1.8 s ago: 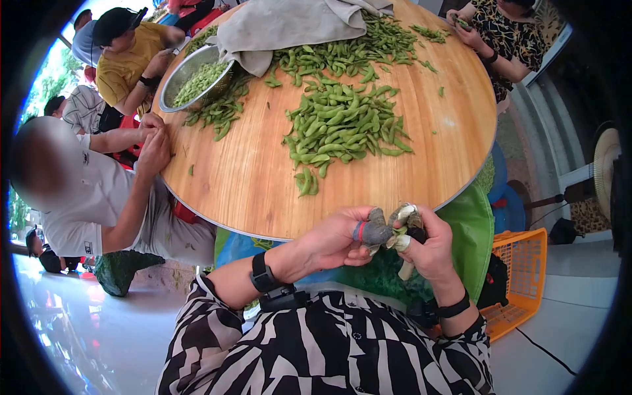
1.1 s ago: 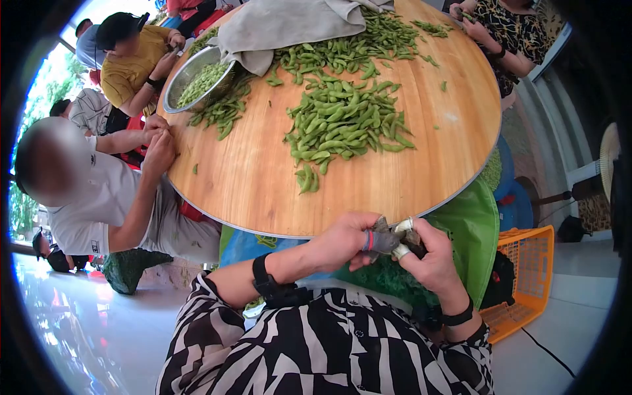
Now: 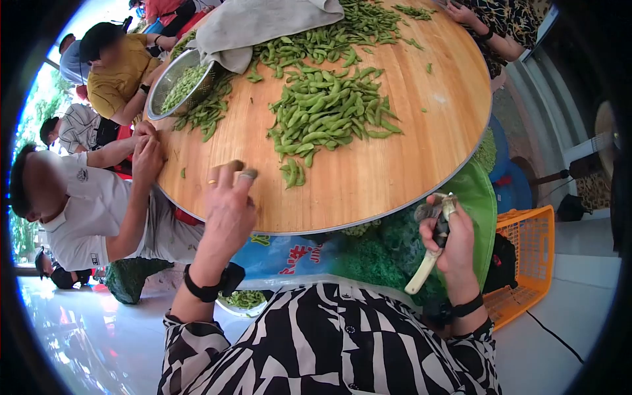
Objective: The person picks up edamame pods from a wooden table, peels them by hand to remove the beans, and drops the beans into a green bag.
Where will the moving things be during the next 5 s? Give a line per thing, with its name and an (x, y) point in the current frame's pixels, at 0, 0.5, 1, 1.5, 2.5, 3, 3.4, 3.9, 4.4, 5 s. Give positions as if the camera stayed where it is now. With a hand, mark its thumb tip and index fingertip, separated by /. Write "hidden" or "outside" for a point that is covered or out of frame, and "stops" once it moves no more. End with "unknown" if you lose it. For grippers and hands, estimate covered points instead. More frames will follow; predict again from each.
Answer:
small knife with cream handle: (433, 249) (405, 258) (389, 254) (389, 254) (392, 258) (393, 215) (395, 223) (433, 208) (448, 196) (435, 228)
green edamame pod: (292, 172) (299, 171) (359, 196) (363, 203) (361, 206) (369, 212) hidden hidden hidden (411, 240)
left hand: (241, 192)/(252, 172) (298, 182)/(289, 173) (352, 212)/(358, 192) (352, 210)/(357, 194) (355, 203)/(356, 212) (364, 210)/(361, 222) (373, 221)/(374, 233) (396, 221)/(405, 217) (411, 202)/(427, 190) (391, 241)/(410, 232)
right hand: (448, 204)/(434, 199) (411, 218)/(388, 206) (385, 207)/(362, 186) (380, 216)/(362, 196) (385, 218)/(364, 204) (369, 219)/(381, 204) (386, 232)/(394, 212) (428, 218)/(431, 206) (440, 207)/(444, 197) (426, 235)/(428, 223)

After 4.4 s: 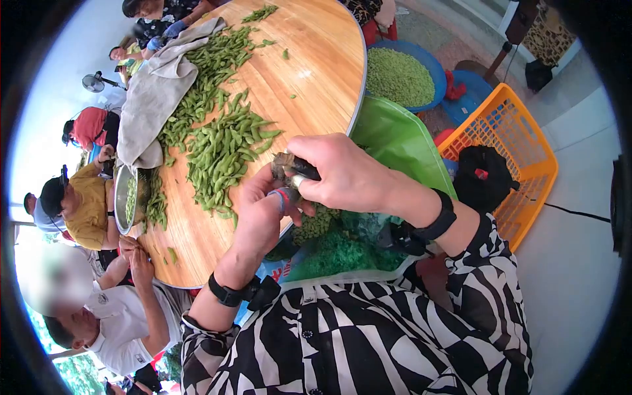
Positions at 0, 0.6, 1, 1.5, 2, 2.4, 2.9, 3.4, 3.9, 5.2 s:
small knife with cream handle: (304, 169) (322, 203) (322, 204) (306, 244) (276, 249) (273, 250) (277, 245) (287, 248) (284, 251) (307, 235)
green edamame pod: hidden hidden hidden (213, 217) (225, 216) (237, 214) (242, 215) (244, 216) (249, 217) (278, 229)
green edamame pod: hidden hidden (233, 250) (173, 280) stops
left hand: (289, 194)/(302, 172) (307, 234)/(320, 215) (219, 257)/(226, 245) (205, 220)/(199, 211) (215, 227)/(206, 216) (235, 226)/(225, 205) (233, 222)/(224, 203) (246, 229)/(232, 212) (243, 224)/(245, 222) (276, 241)/(275, 216)
right hand: (301, 185)/(303, 172) (318, 214)/(314, 202) (316, 218)/(314, 209) (282, 214)/(275, 219) (254, 222)/(240, 218) (249, 219)/(237, 209) (254, 220)/(240, 211) (260, 212)/(246, 209) (258, 220)/(246, 212) (292, 220)/(284, 221)

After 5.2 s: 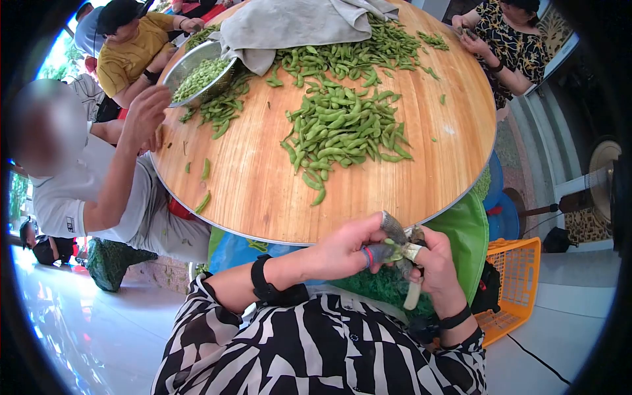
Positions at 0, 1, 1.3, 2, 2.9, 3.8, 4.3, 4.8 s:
small knife with cream handle: (416, 269) (392, 272) (387, 269) (385, 270) (388, 272) (397, 243) stops
green edamame pod: (319, 197) (330, 196) (342, 200) (362, 217) (365, 219) (373, 229) (373, 230) hidden
left hand: (390, 258)/(401, 237) (321, 201)/(321, 193) (329, 210)/(328, 198) (356, 221)/(358, 204) (355, 226)/(363, 211) (364, 231)/(370, 229) (358, 234)/(364, 217) (311, 212)/(323, 199)
right hand: (409, 249)/(400, 244) (398, 234)/(377, 226) (385, 234)/(365, 218) (384, 233)/(366, 211) (384, 232)/(365, 214) (376, 238)/(386, 226) (378, 246)/(381, 234) (382, 251)/(381, 242)

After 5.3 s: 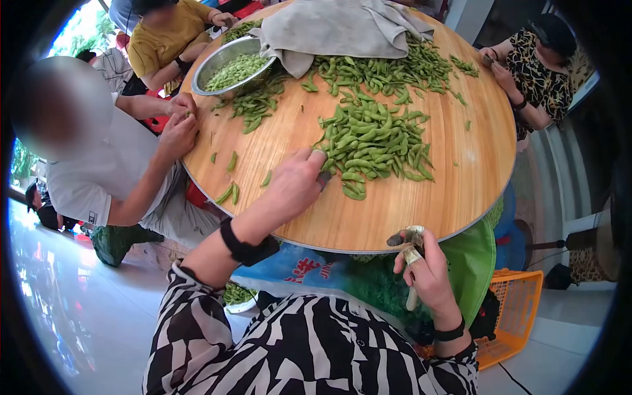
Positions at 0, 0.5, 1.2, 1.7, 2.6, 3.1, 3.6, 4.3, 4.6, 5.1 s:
small knife with cream handle: (414, 272) (402, 273) (403, 275) (405, 284) (416, 256) (412, 253) (413, 273) (406, 274) (409, 281) (408, 283)
green edamame pod: (325, 166) (367, 206) (389, 225) (388, 233) (394, 243) (394, 253) hidden hidden hidden hidden
green edamame pod: hidden (314, 163) (314, 163) (314, 163) (314, 163) (314, 163) (314, 163) (376, 209) (402, 230) (402, 228)
left hand: (317, 177)/(320, 165) (362, 210)/(366, 204) (380, 226)/(389, 214) (377, 236)/(387, 224) (386, 233)/(388, 241) (388, 244)/(387, 252) (279, 185)/(283, 174) (369, 218)/(374, 211) (390, 235)/(393, 215) (386, 233)/(390, 210)
right hand: (412, 255)/(401, 241) (405, 241)/(391, 215) (404, 244)/(393, 218) (408, 244)/(389, 225) (393, 248)/(398, 235) (398, 257)/(402, 247) (399, 266)/(394, 255) (399, 252)/(390, 231) (417, 243)/(399, 221) (415, 246)/(397, 221)

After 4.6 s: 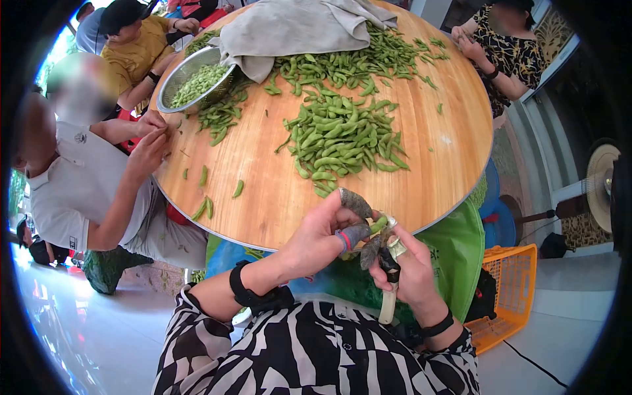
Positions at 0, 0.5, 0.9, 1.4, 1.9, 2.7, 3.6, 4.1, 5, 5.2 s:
small knife with cream handle: (391, 276) (390, 279) (391, 276) (391, 285) (388, 280) (404, 236) (393, 254) (380, 254) (379, 262) (382, 261)
green edamame pod: (377, 225) (377, 223) (376, 225) (377, 246) (369, 223) (379, 224) (374, 238) hidden hidden hidden
left hand: (365, 232)/(366, 211) (361, 230)/(362, 206) (356, 224)/(358, 202) (355, 228)/(359, 223) (348, 239)/(361, 219) (363, 232)/(372, 229) (355, 244)/(361, 226) (340, 252)/(347, 236) (205, 199)/(205, 188) (294, 149)/(287, 143)
right hand: (394, 237)/(374, 216) (392, 241)/(372, 216) (390, 239)/(372, 217) (394, 249)/(366, 236) (387, 239)/(364, 217) (381, 233)/(390, 212) (373, 256)/(379, 246) (370, 261)/(373, 255) (363, 274)/(368, 268) (377, 260)/(370, 250)

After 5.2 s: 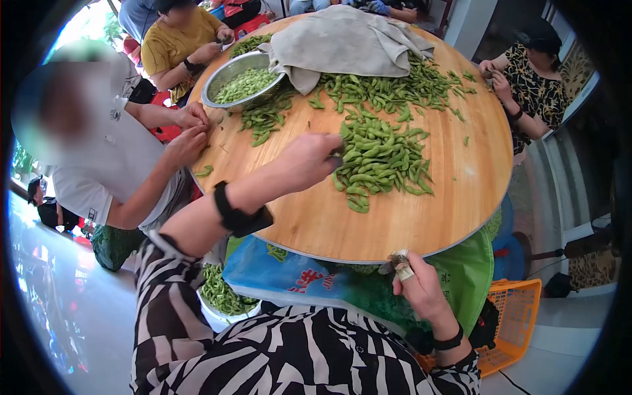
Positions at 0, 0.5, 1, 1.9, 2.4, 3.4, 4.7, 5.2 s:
small knife with cream handle: (403, 274) (415, 276) (405, 279) (409, 287) (409, 283) (402, 266) (403, 282) (406, 282)
green edamame pod: hidden (384, 190) (398, 228) (401, 238) (403, 234) hidden hidden hidden
green edamame pod: hidden hidden hidden hidden hidden (355, 205) (391, 231) (392, 242)
green edamame pod: hidden hidden hidden hidden hidden (353, 247) (287, 197) (287, 197)
left hand: (337, 161)/(331, 155) (372, 196)/(378, 185) (387, 232)/(392, 209) (381, 246)/(396, 229) (395, 227)/(398, 230) (354, 251)/(353, 246) (381, 241)/(387, 223) (376, 242)/(388, 232)
right hand: (399, 271)/(393, 263) (419, 247)/(406, 222) (414, 245)/(400, 221) (412, 249)/(398, 228) (413, 249)/(403, 230) (394, 267)/(398, 257) (409, 245)/(392, 224) (403, 252)/(390, 233)

